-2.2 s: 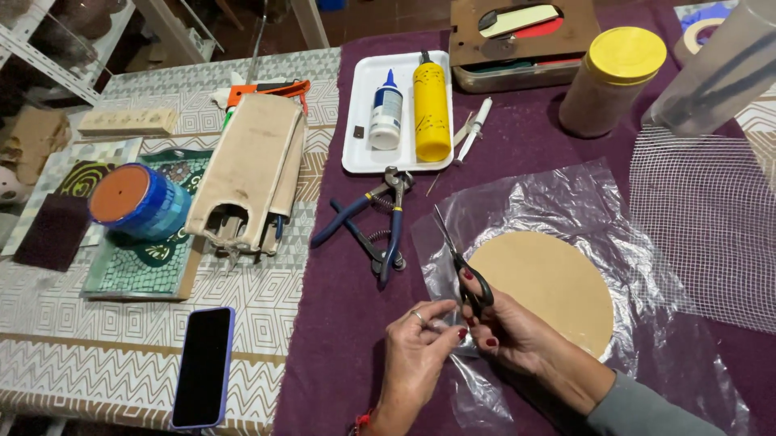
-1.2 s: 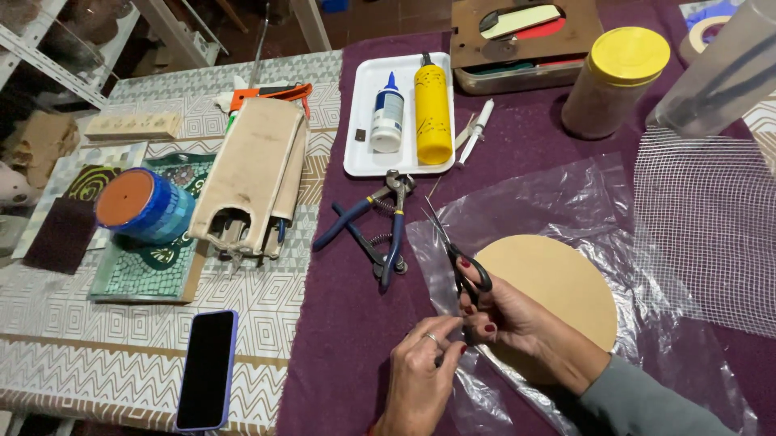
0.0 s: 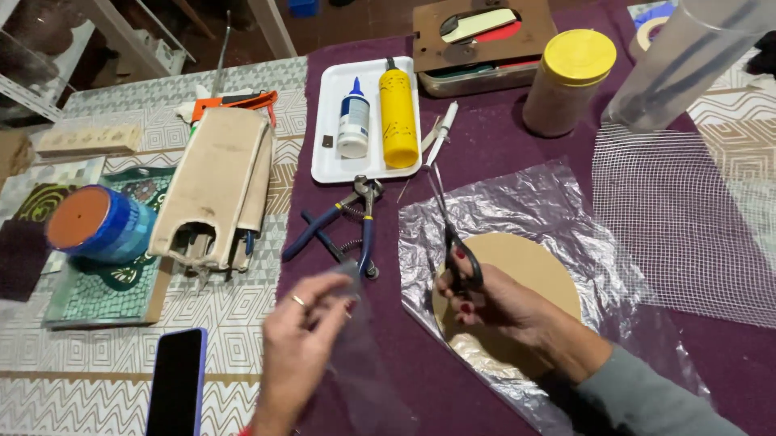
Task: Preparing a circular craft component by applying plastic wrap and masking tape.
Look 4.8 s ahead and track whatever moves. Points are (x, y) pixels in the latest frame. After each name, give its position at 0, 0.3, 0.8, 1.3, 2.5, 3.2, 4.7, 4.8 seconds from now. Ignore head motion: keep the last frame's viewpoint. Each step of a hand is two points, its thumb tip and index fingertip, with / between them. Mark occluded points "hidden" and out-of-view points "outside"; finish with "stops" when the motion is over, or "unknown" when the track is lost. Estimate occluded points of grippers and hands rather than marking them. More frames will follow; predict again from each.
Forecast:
black-handled scissors: (451, 237) (581, 202) (663, 233) (554, 184) outside (719, 283) hidden outside
round tan board: (507, 300) (507, 300) (507, 300) (508, 300) (560, 270) (528, 289) (518, 280) (518, 280)
crinkled clear plastic sheet: (527, 297) (527, 297) (527, 297) (530, 302) (571, 294) (556, 304) (522, 299) (527, 302)
clear plastic offcut: (364, 351) (306, 231) (321, 211) stops
left hand: (344, 309)/(340, 281) (240, 160)/(227, 103) (289, 169)/(283, 144) (509, 374)/(530, 327) (540, 323)/(528, 260) (509, 357)/(514, 304) (637, 415)/(634, 409) (643, 411)/(648, 405)
right hand: (457, 262)/(443, 288) (577, 235)/(579, 251) (671, 267)/(665, 277) (572, 216)/(587, 182) (761, 363)/outside (734, 337)/(761, 309) unknown

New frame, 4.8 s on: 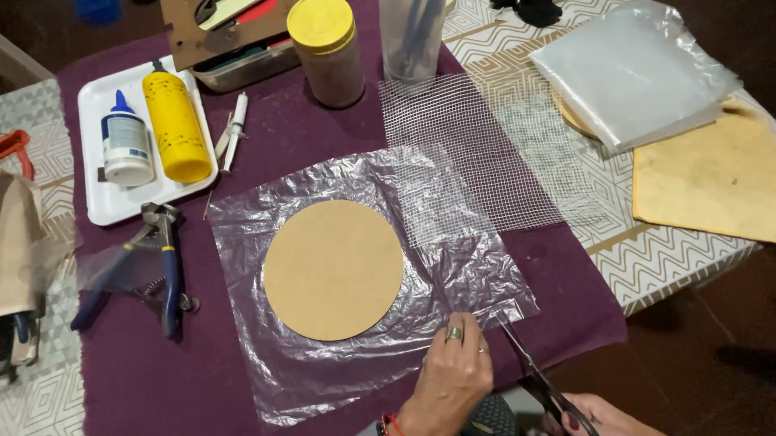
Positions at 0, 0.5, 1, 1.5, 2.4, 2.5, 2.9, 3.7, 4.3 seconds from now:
black-handled scissors: (540, 381) (533, 376) (531, 374) (525, 372) (519, 371) (517, 368) (515, 370) (513, 356) (514, 346)
crinkled clear plastic sheet: (366, 280) (364, 277) (365, 277) (366, 280) (368, 282) (367, 281) (362, 277) (354, 284) (352, 287)
left hand: (470, 340)/(473, 333) (526, 406)/(521, 394) (486, 314)/(488, 338) (495, 331)/(495, 328) (483, 334)/(488, 316) (477, 327)/(490, 317) (488, 330)/(485, 309) (484, 327)/(492, 326) (489, 330)/(496, 328)
right hand: (560, 417)/(558, 431) (544, 412)/(529, 415) (540, 421)/(541, 416) (533, 410)/(553, 409) (537, 418)/(528, 424) (548, 413)/(535, 427) (553, 418)/(533, 431) (528, 398)/(520, 400) (531, 373)/(509, 375)

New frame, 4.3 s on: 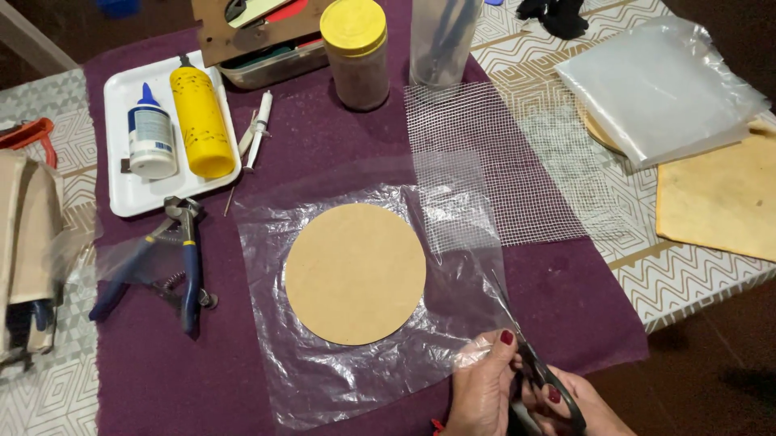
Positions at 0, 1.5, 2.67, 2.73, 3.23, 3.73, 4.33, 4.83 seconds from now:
black-handled scissors: (529, 357) (504, 289) (477, 223) (479, 218) (475, 206) (492, 206) (510, 222) (496, 219)
crinkled clear plastic sheet: (372, 287) (379, 288) (387, 283) (389, 284) (390, 283) (397, 276) (404, 276) (402, 273)
left hand: (509, 339)/(516, 337) (512, 352)/(512, 355) (520, 359)/(511, 364) stops
right hand: (546, 386)/(522, 386) (513, 314)/(521, 338) (488, 248)/(492, 277) (488, 243)/(496, 270) (485, 224)/(493, 247) (497, 217)/(508, 246) (516, 242)/(528, 260) (495, 256)/(527, 259)

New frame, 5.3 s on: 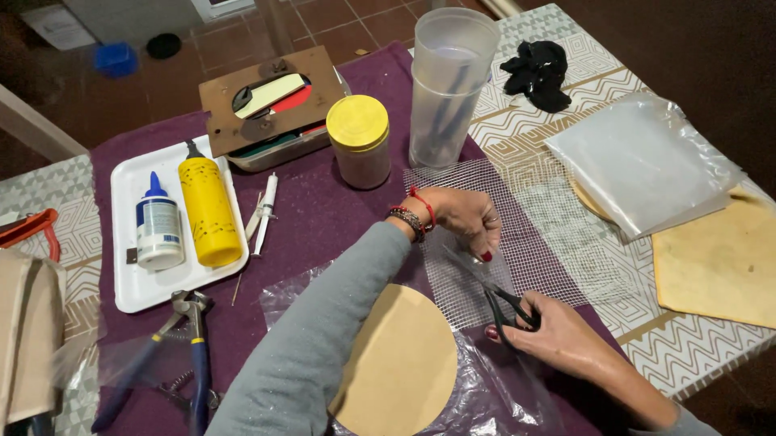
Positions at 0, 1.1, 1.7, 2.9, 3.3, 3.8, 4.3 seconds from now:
black-handled scissors: (495, 298) (484, 289) (480, 285) (470, 273) (468, 267) (500, 252) (563, 267)
long clear plastic strip: hidden hidden hidden hidden hidden (509, 216) (511, 168)
left hand: (481, 259)/(488, 256) (481, 254)/(489, 252) (482, 256)/(492, 251) (491, 262)/(491, 253) (496, 266)/(495, 255) (504, 185)/(499, 183) (447, 151)/(461, 128)
right hand: (492, 336)/(529, 333) (472, 319)/(510, 324) (474, 314)/(509, 318) (465, 300)/(494, 305) (455, 290)/(489, 299) (500, 282)/(526, 288) (566, 298)/(593, 316)

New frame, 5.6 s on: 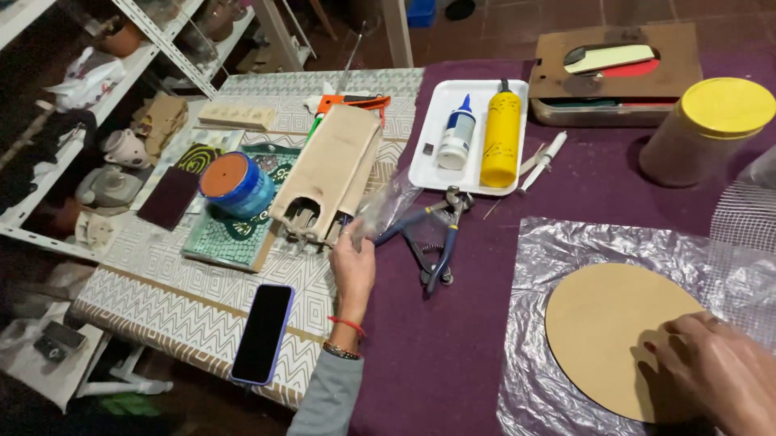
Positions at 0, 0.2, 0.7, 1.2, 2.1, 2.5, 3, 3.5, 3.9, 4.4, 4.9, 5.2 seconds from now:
crinkled clear plastic sheet: (637, 339) (637, 339) (637, 339) (637, 339) (631, 365) (580, 365) (589, 363) (591, 361) (597, 361) (605, 360) (596, 358) (598, 358)
long clear plastic strip: (384, 207) (389, 210) (393, 204) (405, 212) stops
left hand: (367, 243)/(365, 218) (383, 253)/(387, 215) (382, 235)/(382, 232) (390, 256)/(392, 240) (512, 362)/(522, 352) (455, 364)/(466, 343) (481, 381)/(449, 326) (482, 392)/(462, 332) (560, 412)/(578, 381) (559, 390)/(602, 363) (487, 343)/(518, 299) (483, 301)/(495, 304)
right hand: (660, 345)/(677, 339) (638, 356)/(657, 352) (705, 387)/(729, 377) outside outside outside/(754, 390) (523, 416)/(542, 351) (533, 415)/(550, 354) (572, 408)/(568, 356) (621, 433)/(648, 343) (590, 397)/(602, 398) (590, 391)/(600, 399)

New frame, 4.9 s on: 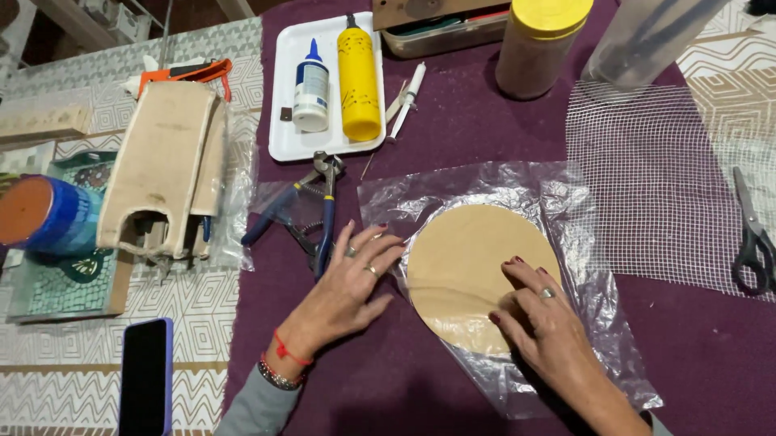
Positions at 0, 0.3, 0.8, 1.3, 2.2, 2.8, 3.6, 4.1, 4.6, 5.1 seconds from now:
crinkled clear plastic sheet: (497, 279) (494, 281) (494, 283) (499, 280) (515, 279) (507, 279) (514, 280) stops
left hand: (390, 302)/(404, 251) (374, 262)/(388, 261) (353, 239)/(352, 240) (402, 253)/(360, 222) (470, 303)/(434, 226) (419, 282)/(418, 262) (467, 320)/(447, 269) (451, 285)/(442, 290) (443, 271)/(435, 266) (443, 258)/(437, 244)
right hand: (494, 319)/(505, 315) (492, 314)/(503, 318) (492, 308)/(504, 312) (495, 306)/(505, 304) (497, 293)/(507, 294) (492, 290)/(505, 296) (496, 294)/(505, 291) (492, 278)/(497, 273) (516, 346)/(497, 308) (441, 349)/(446, 295)

